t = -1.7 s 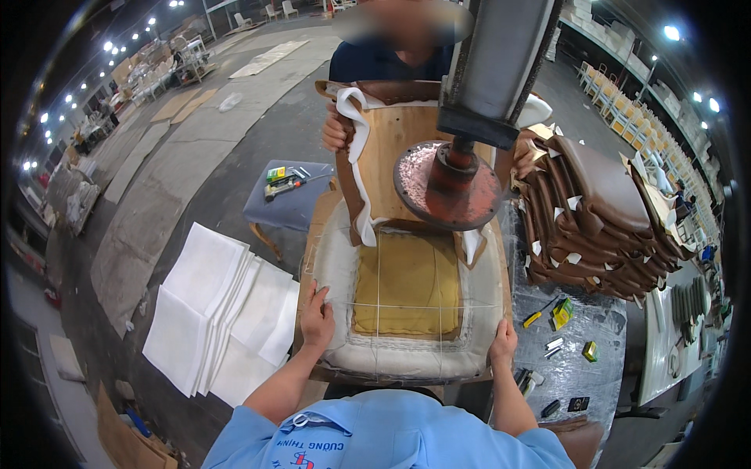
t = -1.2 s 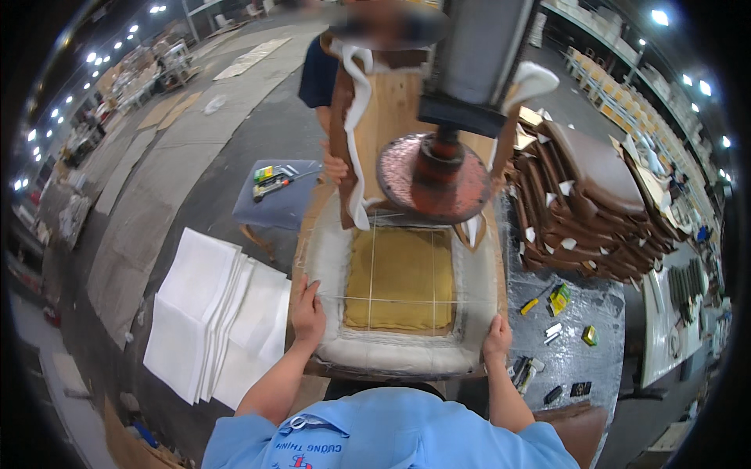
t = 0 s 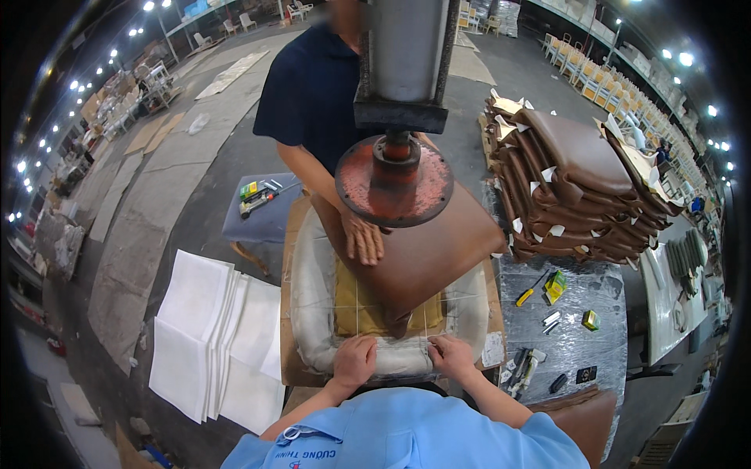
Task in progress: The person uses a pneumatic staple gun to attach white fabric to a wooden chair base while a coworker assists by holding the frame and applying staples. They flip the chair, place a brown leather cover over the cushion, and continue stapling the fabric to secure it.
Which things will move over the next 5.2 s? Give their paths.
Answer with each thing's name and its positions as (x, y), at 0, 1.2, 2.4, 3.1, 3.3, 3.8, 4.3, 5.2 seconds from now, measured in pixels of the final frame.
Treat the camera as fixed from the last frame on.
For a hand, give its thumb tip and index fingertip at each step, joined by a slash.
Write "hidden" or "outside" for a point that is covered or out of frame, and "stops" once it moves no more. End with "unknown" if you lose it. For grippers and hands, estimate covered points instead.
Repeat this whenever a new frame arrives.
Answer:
padded seat mold with yellow center: (391, 307) (383, 309) (393, 284) (397, 284) (395, 280) (389, 280) stops
brown leather cover sheet: (581, 422) (581, 422) (581, 422) (629, 432) (635, 422) (641, 416) (602, 428) (620, 413)
left hand: (377, 346)/(376, 340) (376, 348)/(376, 340) (388, 360)/(397, 349) (418, 370)/(417, 339) (412, 372)/(407, 341) (412, 376)/(397, 344) (414, 381)/(405, 355) (502, 397)/(516, 367)
right hand: (428, 347)/(429, 339) (424, 345)/(429, 340) (467, 461)/(467, 459) (565, 412)/(569, 405) (568, 412)/(571, 402) (572, 406)/(574, 407) (589, 432)/(581, 438) (603, 406)/(595, 405)

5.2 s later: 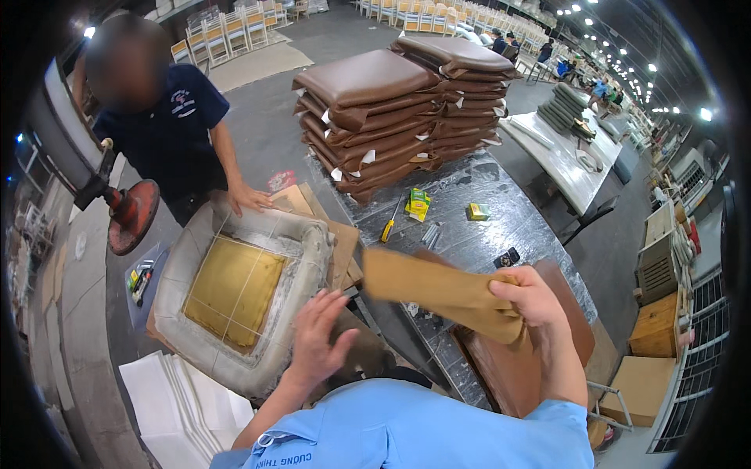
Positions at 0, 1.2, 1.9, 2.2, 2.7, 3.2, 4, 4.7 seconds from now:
brown leather cover sheet: (446, 293) (363, 349) (267, 392) (225, 386) (212, 328) (227, 297) stops
left hand: (352, 335)/(340, 301) (319, 376)/(321, 364) (197, 443)/(195, 441) (146, 429)/(144, 428) (122, 348)/(129, 346) (127, 288)/(131, 286) (190, 368)/(188, 370) (187, 370)/(193, 374)
right hand: (490, 287)/(482, 289) (423, 324)/(416, 314) (419, 283)/(388, 281) (383, 263)/(365, 255) (288, 202)/(289, 195) (255, 175)/(256, 174) (329, 255)/(334, 245) (338, 275)/(341, 281)

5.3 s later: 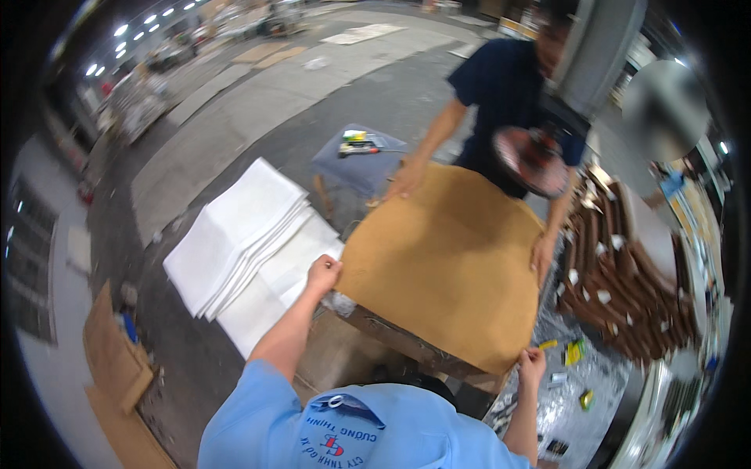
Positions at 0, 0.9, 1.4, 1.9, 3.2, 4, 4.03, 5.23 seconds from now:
plywood seat base with white padding: (205, 264) (205, 264) (205, 264) (205, 264) (208, 249) (208, 252) (209, 249) (216, 203)
left hand: (343, 262)/(339, 259) (318, 337)/(320, 328) (250, 304)/(250, 304) (227, 286)/(221, 280) (221, 268)/(214, 259) (227, 270)/(216, 254) (225, 268)/(216, 252) (184, 203)/(184, 194)
right hand: (524, 347)/(526, 349) (375, 299)/(381, 295) (374, 303)/(384, 307) (285, 269)/(291, 264) (273, 324)/(285, 321) (274, 322)/(286, 323) (274, 322)/(286, 322) (262, 281)/(270, 275)

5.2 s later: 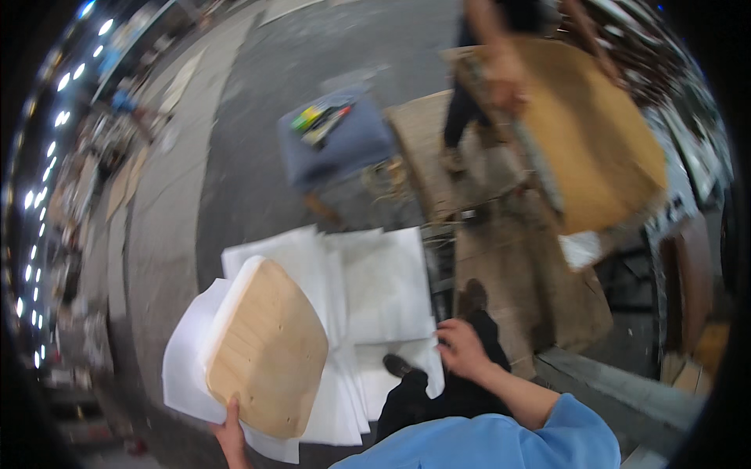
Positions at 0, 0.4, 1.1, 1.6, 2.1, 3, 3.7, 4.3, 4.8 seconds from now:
plywood seat base with white padding: (264, 349) (406, 276) hidden hidden hidden (664, 67) (607, 94) (610, 96) (622, 103)
left hand: (233, 399)/(217, 388) (297, 382)/(280, 357) outside unknown
right hand: (439, 349)/(437, 334) (625, 188)/(622, 176) (638, 315)/(543, 313) (608, 355)/(541, 344) unknown

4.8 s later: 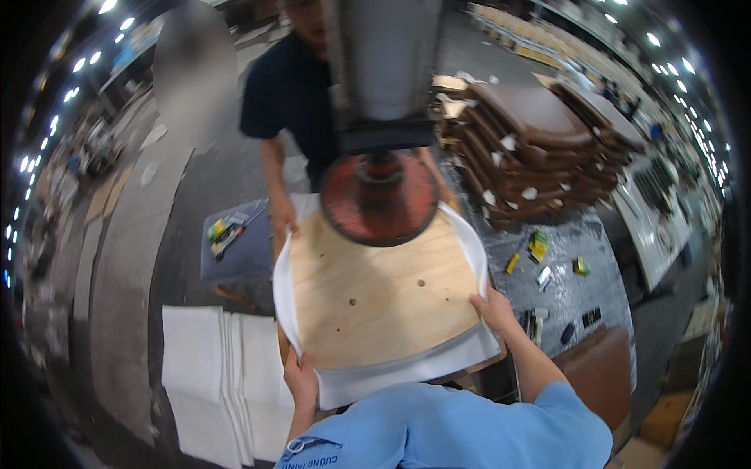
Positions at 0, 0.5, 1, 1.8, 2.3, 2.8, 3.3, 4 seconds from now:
brown leather cover sheet: (283, 340) (283, 340) (283, 340) (281, 346) (280, 327) (471, 252) (474, 264) (284, 306)
left hand: (307, 354)/(300, 340) (307, 356)/(294, 341) (303, 359)/(292, 347) (291, 346)/(294, 350) (286, 315)/(288, 322) (286, 314)/(283, 311) (294, 320)/(284, 304) (290, 314)/(288, 323)
right hand: (471, 297)/(476, 289) (463, 305)/(470, 298) (469, 304)/(477, 309) (476, 279)/(477, 283) (478, 275)/(477, 273) (470, 283)/(469, 273) (472, 282)/(468, 271) (474, 277)/(472, 267)

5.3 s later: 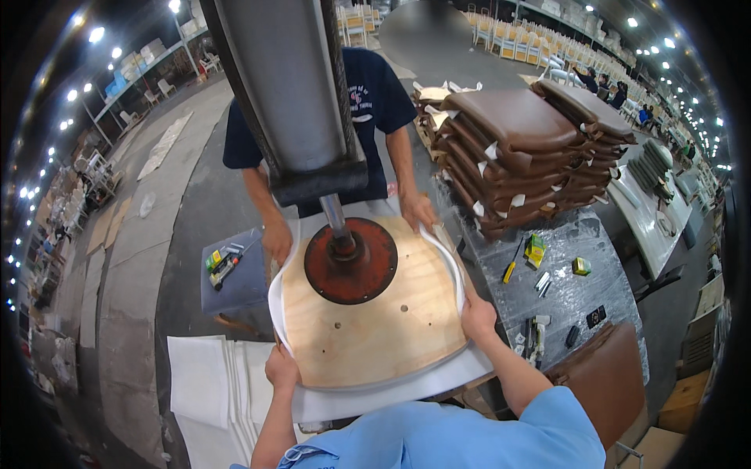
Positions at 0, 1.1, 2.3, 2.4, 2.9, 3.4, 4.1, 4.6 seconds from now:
brown leather cover sheet: (460, 264) (272, 327) (382, 385) (382, 385) (382, 385) (382, 385) (372, 390) (350, 383)
left hand: (283, 342)/(284, 349) (286, 342)/(287, 351) (299, 319)/(303, 320) (322, 316)/(322, 307) (339, 344)/(330, 322) (319, 339)/(309, 320) (310, 400)/(322, 404) (334, 378)/(349, 387)
right hand: (466, 299)/(465, 287) (471, 294)/(469, 289) (433, 286)/(429, 274) (400, 297)/(401, 277) (407, 326)/(408, 303) (436, 317)/(436, 295) (365, 402)/(359, 391) (359, 388)/(364, 381)

